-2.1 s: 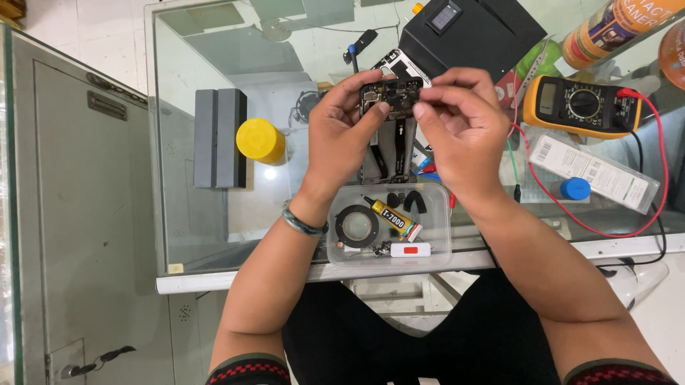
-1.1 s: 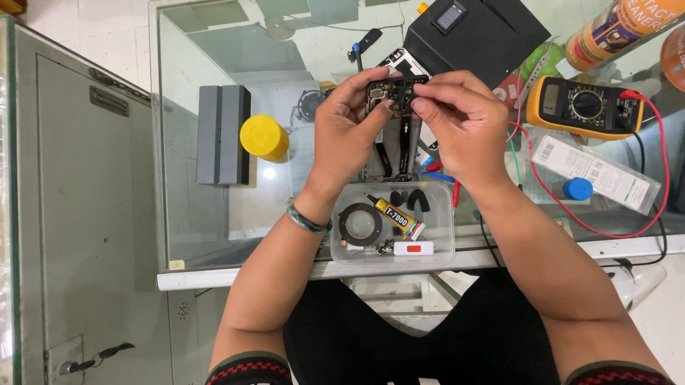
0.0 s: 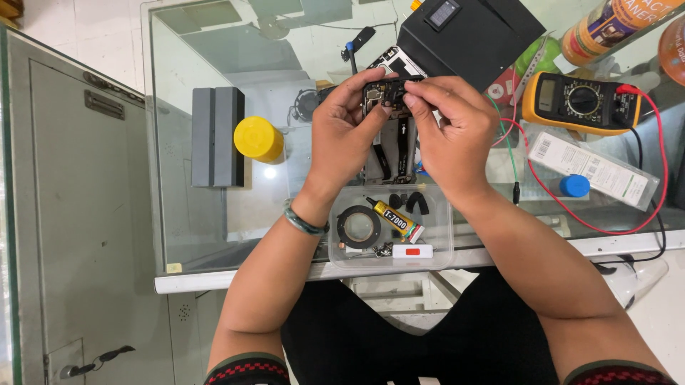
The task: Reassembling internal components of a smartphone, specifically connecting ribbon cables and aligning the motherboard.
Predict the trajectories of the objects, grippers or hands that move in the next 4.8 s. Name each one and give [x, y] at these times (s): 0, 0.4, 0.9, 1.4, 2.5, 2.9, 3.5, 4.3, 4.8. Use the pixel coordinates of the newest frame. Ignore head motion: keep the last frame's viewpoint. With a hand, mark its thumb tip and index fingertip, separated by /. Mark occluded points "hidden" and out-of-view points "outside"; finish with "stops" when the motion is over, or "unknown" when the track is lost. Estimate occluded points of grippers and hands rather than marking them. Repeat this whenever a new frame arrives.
small black phone component: [398, 90] [398, 90] [397, 89] [401, 88] [414, 84] [420, 84] stops
right hand: [410, 92]/[407, 85] [412, 93]/[407, 87] [414, 91]/[405, 85] [414, 95]/[423, 70] [428, 90]/[426, 83] [433, 87]/[437, 85] [433, 86]/[433, 87] [424, 93]/[428, 84] [420, 97]/[429, 71]

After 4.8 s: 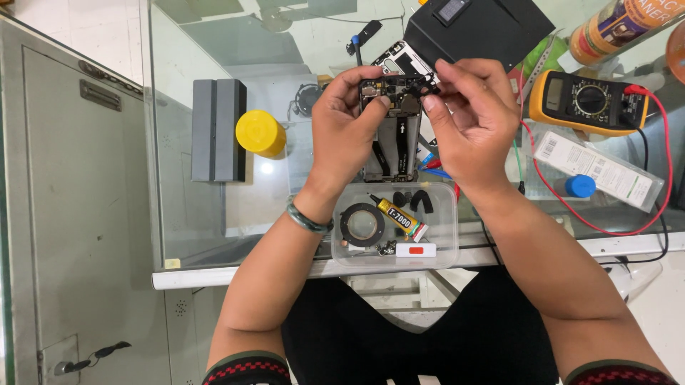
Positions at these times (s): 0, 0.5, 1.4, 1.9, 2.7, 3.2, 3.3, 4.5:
left hand: [384, 97]/[380, 73] [381, 92]/[377, 58] [387, 101]/[390, 64] [391, 104]/[394, 67] [396, 103]/[397, 71] [396, 102]/[397, 71] [396, 103]/[396, 72] [396, 102]/[392, 59]
right hand: [430, 93]/[440, 66] [440, 86]/[446, 81] [409, 94]/[412, 88] [414, 94]/[415, 97] [415, 97]/[415, 101] [414, 97]/[414, 102] [413, 96]/[414, 102] [416, 98]/[446, 81]

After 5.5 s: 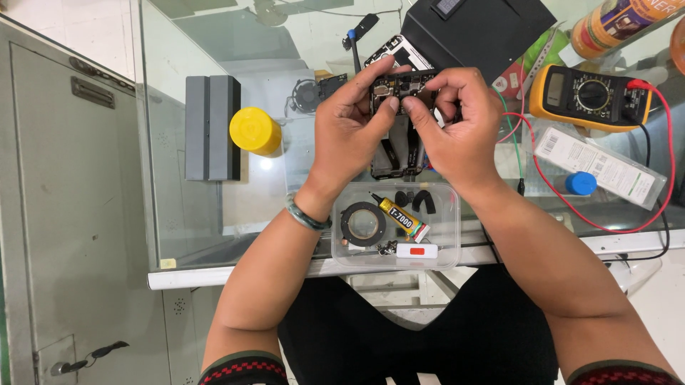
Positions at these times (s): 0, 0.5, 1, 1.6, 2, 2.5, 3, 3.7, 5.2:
left hand: [395, 100]/[391, 60] [395, 101]/[394, 66] [389, 106]/[390, 79] [400, 107]/[396, 69] [399, 109]/[398, 73] [398, 111]/[397, 84] [392, 110]/[389, 82] [392, 97]/[389, 56] [391, 98]/[394, 67]
right hand: [410, 96]/[432, 90] [411, 98]/[431, 94] [406, 108]/[427, 104] [414, 104]/[418, 100] [410, 112]/[414, 105] [410, 115]/[412, 109] [406, 115]/[401, 114] [412, 93]/[413, 89] [409, 98]/[413, 95]

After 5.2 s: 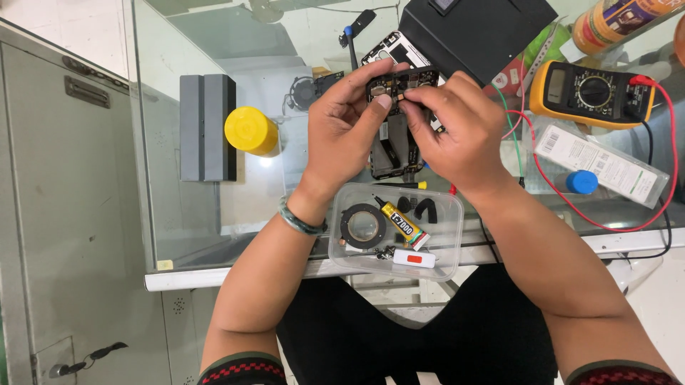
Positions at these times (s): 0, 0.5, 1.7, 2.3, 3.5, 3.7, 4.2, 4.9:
left hand: [387, 97]/[390, 65] [392, 103]/[398, 72] [389, 101]/[408, 91] [404, 109]/[413, 89] [407, 114]/[414, 97] [408, 112]/[415, 95] [405, 114]/[415, 100] [410, 117]/[415, 93]
right hand: [406, 97]/[410, 94] [425, 93]/[425, 93] [429, 99]/[432, 98] [423, 105]/[429, 111] [418, 113]/[424, 114] [420, 114]/[423, 111] [417, 116]/[424, 115] [425, 106]/[432, 117]

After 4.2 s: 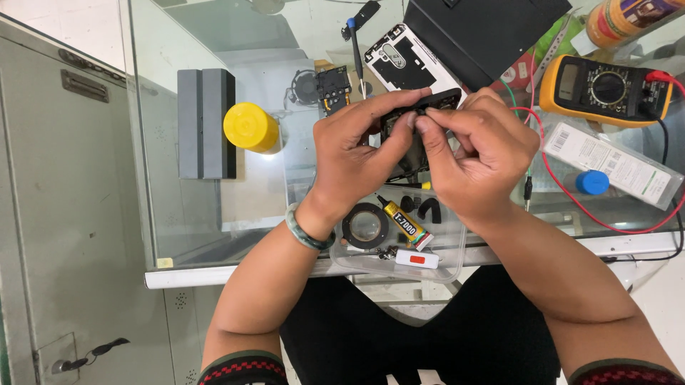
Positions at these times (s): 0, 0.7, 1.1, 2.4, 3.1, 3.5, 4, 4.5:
left hand: [409, 113]/[420, 98] [415, 116]/[421, 91] [413, 115]/[421, 91] [411, 109]/[416, 91] [404, 109]/[401, 91] [400, 98]/[403, 89] [398, 98]/[414, 80] [399, 103]/[408, 92]
right hand: [421, 115]/[430, 114] [430, 105]/[438, 116] [431, 105]/[436, 113] [426, 108]/[429, 117] [425, 108]/[445, 107] [424, 101]/[453, 100] [425, 95]/[451, 94] [421, 100]/[448, 102]

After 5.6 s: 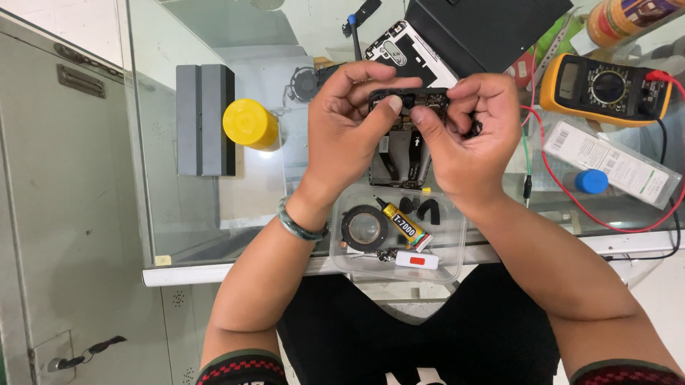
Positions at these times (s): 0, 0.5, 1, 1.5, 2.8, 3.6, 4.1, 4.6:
open smartphone chassis with motherboard: [404, 136] [402, 132] [409, 131] [412, 131] [305, 53] [324, 67] [333, 74] [333, 83]
left hand: [396, 98]/[391, 77] [389, 92]/[399, 68] [400, 99]/[413, 67] [402, 97]/[414, 69] [228, 35]/[282, 0] [264, 42]/[320, 17] [270, 46]/[338, 29] [274, 52]/[329, 42]
right hand: [417, 105]/[456, 96] [425, 94]/[435, 86] [422, 94]/[427, 93] [432, 96]/[435, 98] [400, 107]/[400, 105] [428, 194]/[429, 198] [433, 205]/[436, 221] [434, 203]/[438, 228]

